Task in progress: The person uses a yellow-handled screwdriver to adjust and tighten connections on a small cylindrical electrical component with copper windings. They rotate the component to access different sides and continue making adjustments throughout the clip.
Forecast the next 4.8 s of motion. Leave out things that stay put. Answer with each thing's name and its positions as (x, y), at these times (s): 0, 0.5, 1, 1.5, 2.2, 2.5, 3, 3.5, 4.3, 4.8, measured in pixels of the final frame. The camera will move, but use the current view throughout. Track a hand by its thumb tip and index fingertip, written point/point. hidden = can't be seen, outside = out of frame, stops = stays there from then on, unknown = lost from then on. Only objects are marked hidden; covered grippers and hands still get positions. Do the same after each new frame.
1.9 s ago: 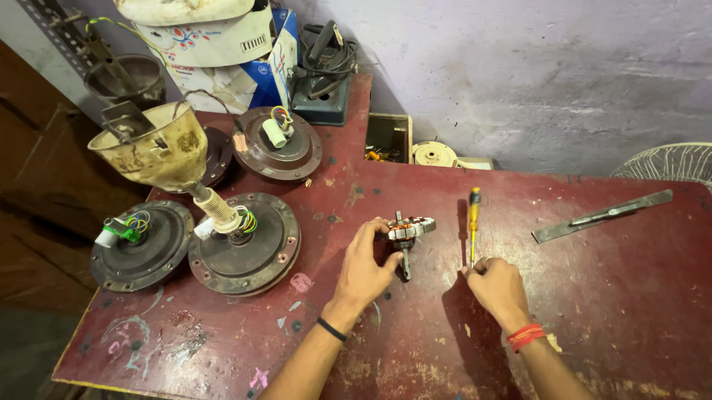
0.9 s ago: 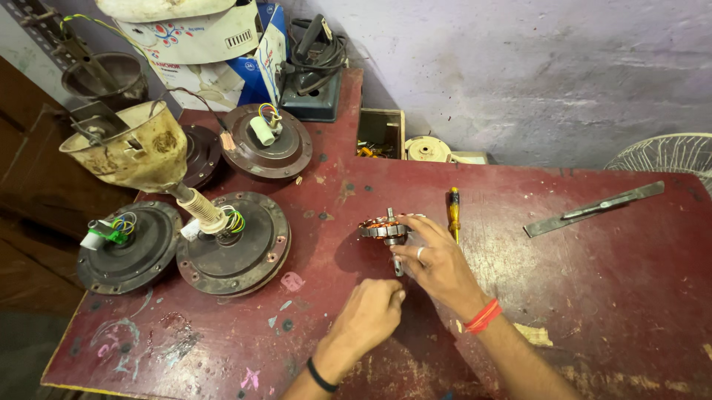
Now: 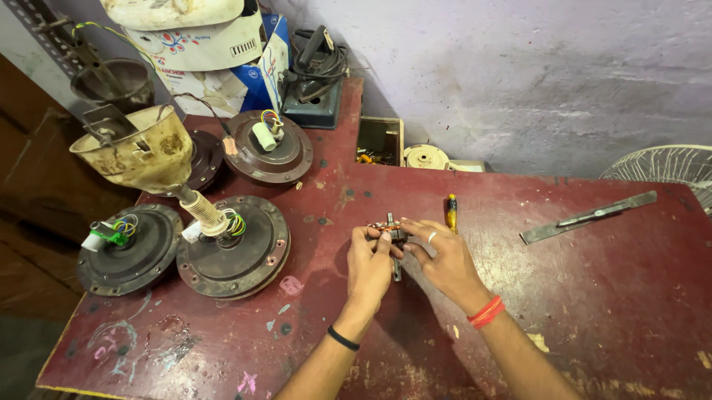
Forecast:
left hand: (386, 233)/(382, 235) (392, 241)/(399, 257) (399, 244)/(405, 262) (399, 250)/(403, 267) (388, 279)/(390, 295) (389, 268)/(385, 270) (380, 261)/(381, 266) (379, 263)/(376, 263) (356, 283)/(355, 272) (263, 203)/(255, 184)
right hand: (407, 248)/(401, 223) (406, 246)/(396, 219) (407, 243)/(400, 222) (406, 244)/(403, 220) (403, 241)/(401, 223) (400, 245)/(401, 225) (396, 247)/(398, 229) (393, 247)/(393, 229) stops

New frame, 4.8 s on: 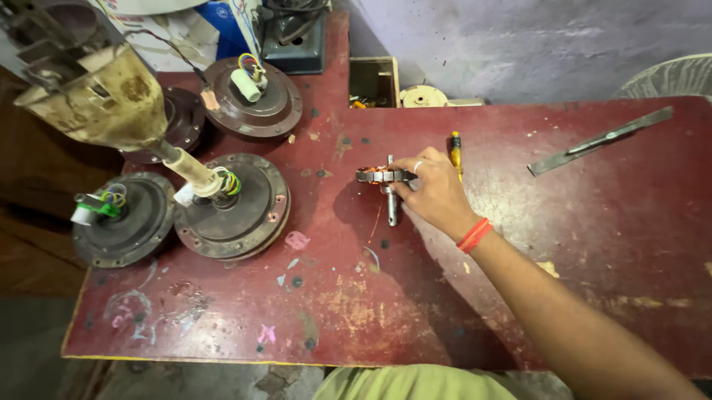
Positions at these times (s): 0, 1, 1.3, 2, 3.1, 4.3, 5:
left hand: (245, 133)/(233, 111) (221, 112)/(208, 102) (278, 144)/(263, 137) (390, 192)/(382, 203) (390, 211)/(384, 212) (391, 252)/(391, 255) (384, 181)/(391, 192)
right hand: (391, 187)/(393, 168) (395, 186)/(396, 166) (394, 188)/(394, 167) (399, 185)/(397, 166) (405, 184)/(402, 166) (401, 208)/(394, 194) (405, 194)/(401, 174)

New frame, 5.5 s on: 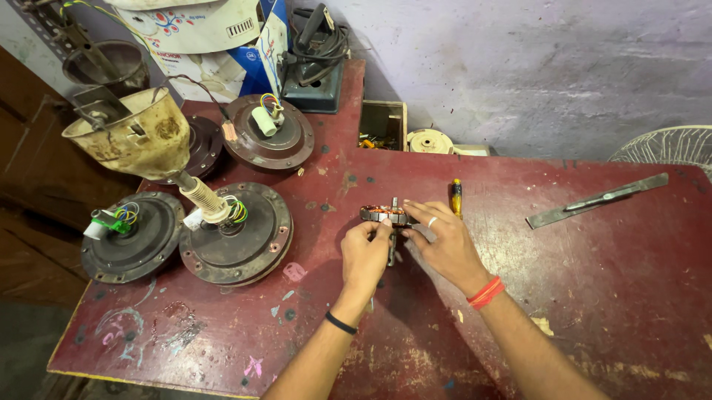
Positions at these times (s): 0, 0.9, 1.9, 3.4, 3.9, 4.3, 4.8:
left hand: (387, 220)/(390, 234) (390, 230)/(394, 243) (385, 228)/(394, 236) (382, 260)/(385, 263) (392, 234)/(394, 240) (385, 270)/(385, 275) (396, 234)/(400, 243)

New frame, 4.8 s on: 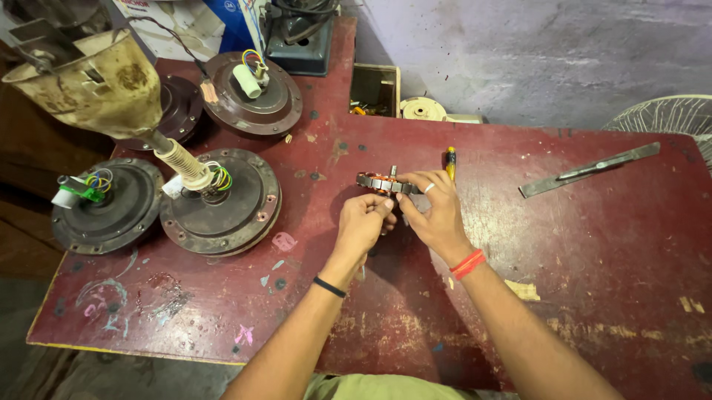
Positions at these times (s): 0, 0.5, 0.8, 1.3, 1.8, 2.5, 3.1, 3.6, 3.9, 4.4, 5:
left hand: (390, 200)/(394, 210) (381, 236)/(380, 240) (380, 250)/(382, 257) (380, 193)/(378, 200) (392, 196)/(386, 198) (401, 199)/(403, 209) (401, 196)/(401, 202) (404, 197)/(406, 201) (399, 195)/(403, 202) (397, 202)/(397, 203) (385, 193)/(389, 203)
right hand: (401, 196)/(401, 178) (394, 199)/(384, 185) (389, 211)/(383, 200) (395, 205)/(399, 186) (404, 201)/(402, 177) (415, 199)/(415, 181) (412, 201)/(409, 179) (415, 200)/(410, 180) (409, 202)/(406, 180) (403, 200)/(400, 176) (398, 199)/(401, 175)

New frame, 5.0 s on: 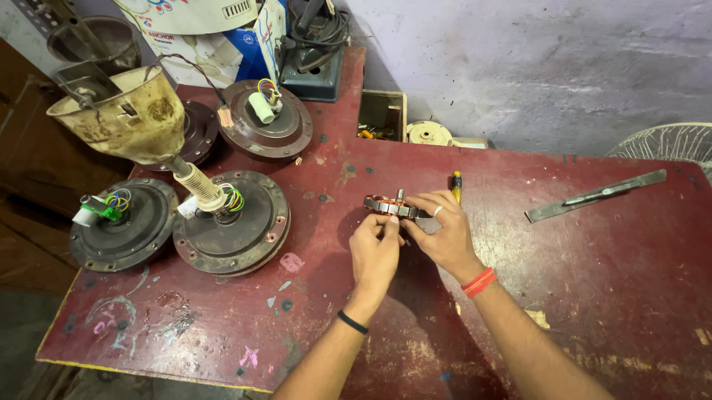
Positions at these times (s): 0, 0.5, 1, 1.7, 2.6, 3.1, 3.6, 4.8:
yellow-handled screwdriver: (457, 193) (457, 193) (457, 193) (457, 193) (517, 227) (483, 250) (491, 250) (453, 136)
left hand: (393, 217)/(397, 226) (394, 223)/(398, 233) (387, 243)/(388, 251) (401, 218)/(408, 192) (403, 223)/(398, 200) (400, 221)/(399, 200) (401, 222)/(398, 201) (385, 211)/(388, 193)
right hand: (406, 223)/(408, 199) (403, 223)/(405, 199) (403, 218)/(407, 199) (412, 220)/(413, 198) (457, 225)/(457, 224) (430, 228)/(432, 224) (438, 225)/(437, 224) (409, 167)/(414, 171)

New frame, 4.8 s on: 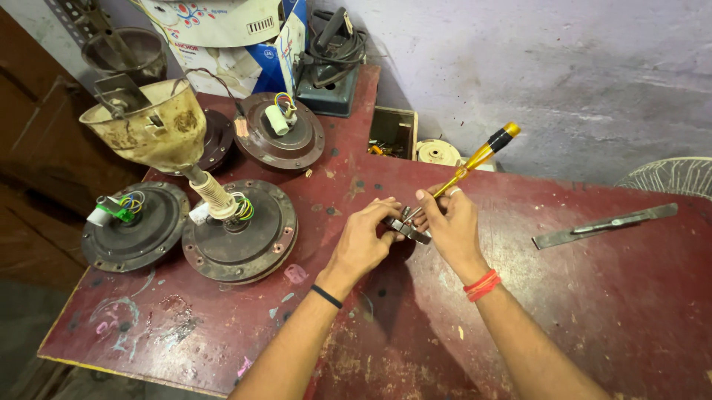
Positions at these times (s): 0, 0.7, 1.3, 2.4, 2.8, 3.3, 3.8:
yellow-handled screwdriver: (467, 167) (434, 157) (452, 162) (451, 233) (438, 212) stops
left hand: (394, 235)/(398, 217) (400, 237)/(402, 218) (398, 235)/(404, 217) (388, 241)/(393, 205) (396, 253)/(379, 236) (381, 310)/(383, 317) (398, 236)/(400, 243)
right hand: (421, 192)/(425, 197) (409, 200)/(415, 202) (417, 200)/(423, 204) (444, 270)/(455, 275) (411, 249)/(415, 226) (401, 254)/(398, 242) (409, 250)/(415, 219)

